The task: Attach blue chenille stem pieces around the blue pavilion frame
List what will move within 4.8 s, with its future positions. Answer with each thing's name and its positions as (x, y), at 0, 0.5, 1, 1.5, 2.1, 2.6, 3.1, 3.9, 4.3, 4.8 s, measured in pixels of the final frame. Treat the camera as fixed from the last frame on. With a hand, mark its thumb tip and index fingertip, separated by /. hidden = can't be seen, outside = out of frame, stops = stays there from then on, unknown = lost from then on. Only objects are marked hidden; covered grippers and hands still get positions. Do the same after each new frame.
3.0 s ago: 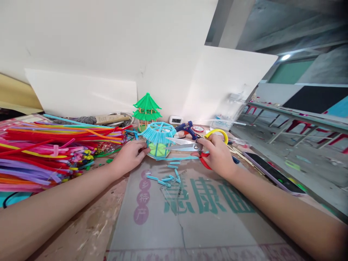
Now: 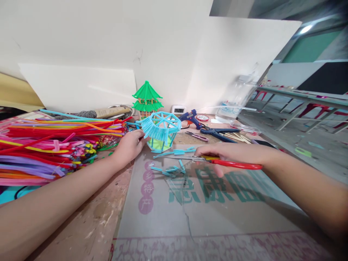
red and yellow handled scissors: (211, 160) (191, 169) (188, 171) (188, 170) (188, 170) (188, 170) (189, 169) (241, 169) (243, 166) (243, 166)
bunch of short blue chenille pieces: (170, 170) (170, 170) (170, 170) (170, 170) (170, 170) (170, 170) (170, 170) (183, 172) stops
right hand: (207, 167)/(203, 168) (201, 173)/(185, 161) (200, 162)/(193, 161) (198, 142)/(192, 144) (194, 145)/(190, 145) (191, 149)/(189, 152) (186, 168)/(181, 157) (227, 167)/(224, 165) (188, 169)/(185, 170) (187, 166)/(186, 170)

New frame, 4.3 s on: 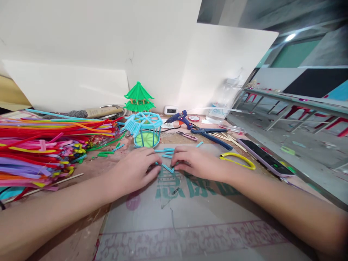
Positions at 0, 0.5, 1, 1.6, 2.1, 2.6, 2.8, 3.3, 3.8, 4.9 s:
bunch of short blue chenille pieces: (167, 168) (169, 168) (169, 150) (167, 148) stops
left hand: (160, 168)/(160, 166) (163, 173)/(164, 170) (170, 197)/(166, 173) (164, 192)/(168, 172) (169, 167)/(165, 167) (167, 160)/(169, 162) (168, 160)/(170, 160) (168, 161)/(171, 159) (169, 162)/(172, 161) (169, 162)/(171, 165)
right hand: (175, 166)/(172, 168) (173, 164)/(172, 167) (175, 153)/(176, 157) (174, 157)/(173, 159) (175, 157)/(168, 153) (174, 153)/(171, 154) (176, 152)/(169, 150) (173, 156)/(166, 154) (170, 156)/(170, 159) (169, 156)/(168, 160)

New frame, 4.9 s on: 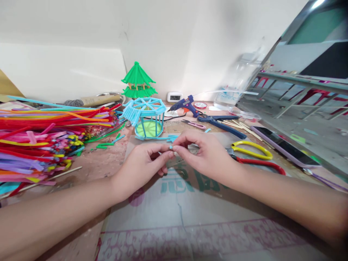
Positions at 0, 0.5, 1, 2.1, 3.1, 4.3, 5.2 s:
long blue chenille stem: (166, 138) (166, 138) (166, 138) (166, 138) (166, 138) (183, 136) (203, 108)
left hand: (175, 154)/(177, 158) (173, 148)/(174, 159) (172, 147)/(173, 160) (172, 146)/(168, 161) (172, 150)/(172, 147) (169, 144)/(167, 147) (169, 145)/(167, 149)
right hand: (176, 147)/(175, 151) (175, 148)/(173, 152) (178, 146)/(181, 152) (180, 142)/(185, 154) (181, 145)/(182, 149) (191, 136)/(189, 137) (192, 118)/(192, 122)

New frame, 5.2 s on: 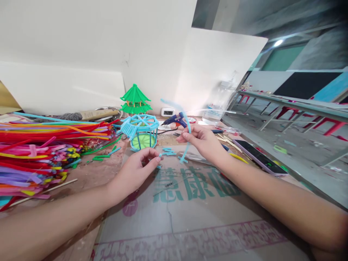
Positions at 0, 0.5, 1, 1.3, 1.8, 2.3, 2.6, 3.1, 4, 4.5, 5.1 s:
long blue chenille stem: (188, 126) (186, 116) (201, 134) (189, 132) (187, 131) (185, 130) (185, 132) (186, 131) (192, 126) (183, 119) (185, 120)
short blue chenille piece: (160, 155) (160, 155) (163, 159) (157, 156) (161, 157) (162, 163) (162, 160) (162, 161) (164, 157) (160, 152) (161, 154)
left hand: (161, 157)/(159, 160) (162, 157)/(161, 159) (163, 160)/(164, 160) (162, 160)/(159, 156) (160, 154)/(164, 164) (165, 161)/(164, 169) (163, 161)/(160, 170) (163, 161)/(162, 169) (163, 161)/(163, 168) (159, 154)/(159, 163) (161, 157)/(160, 166)
right hand: (180, 134)/(180, 137) (180, 137)/(170, 141) (168, 151)/(162, 153) (162, 159)/(157, 153) (166, 152)/(167, 156) (164, 156)/(166, 162) (187, 128)/(186, 135) (165, 158)/(163, 159) (167, 149)/(171, 159) (202, 114)/(204, 122) (172, 146)/(168, 149)

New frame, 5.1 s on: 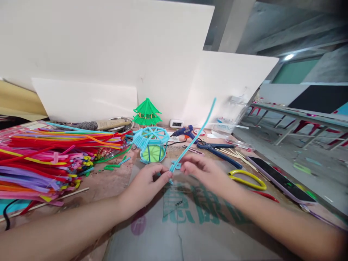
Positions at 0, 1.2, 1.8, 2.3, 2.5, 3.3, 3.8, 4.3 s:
long blue chenille stem: (197, 136) (197, 143) (194, 139) (185, 145) (195, 140) (192, 143) (193, 143) (204, 134)
short blue chenille piece: (171, 169) (173, 176) (172, 178) (172, 180) (173, 180) (172, 181) (173, 181) (173, 177)
left hand: (171, 173)/(169, 181) (175, 178)/(172, 190) (175, 179)/(172, 191) (174, 179)/(171, 191) (176, 181)/(175, 189) (177, 190)/(172, 191) (177, 189)/(173, 192) (175, 178)/(173, 187)
right hand: (183, 162)/(179, 165) (174, 173)/(177, 177) (173, 175)/(177, 177) (172, 176)/(173, 179) (173, 175)/(176, 179) stops

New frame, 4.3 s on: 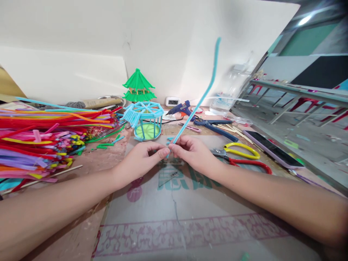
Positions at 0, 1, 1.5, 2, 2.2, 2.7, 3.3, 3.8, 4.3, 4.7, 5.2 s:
red and yellow handled scissors: (228, 155) (229, 155) (227, 133) (217, 141) (212, 145) (201, 151) (201, 152) (202, 152) (203, 153) (203, 152) (195, 151)
long blue chenille stem: (201, 101) (175, 104) (167, 103) (160, 97) (175, 94) (178, 91) (181, 83) (186, 68) (184, 92) (162, 103) (162, 103)
short blue chenille piece: (168, 149) (164, 143) (159, 136) (156, 134) (161, 140) (163, 142) (163, 143) (163, 142) (164, 143) (163, 143) (161, 141)
left hand: (170, 150)/(168, 159) (168, 145)/(166, 152) (163, 138)/(162, 147) (160, 136)/(161, 147) (163, 142)/(163, 152) (164, 145)/(165, 154) (164, 146)/(165, 155) (164, 145)/(167, 153) (164, 146)/(166, 155) (165, 146)/(165, 157) (164, 144)/(162, 144)
right hand: (168, 146)/(173, 153) (245, 159)/(223, 149) (225, 147)/(215, 139) unknown

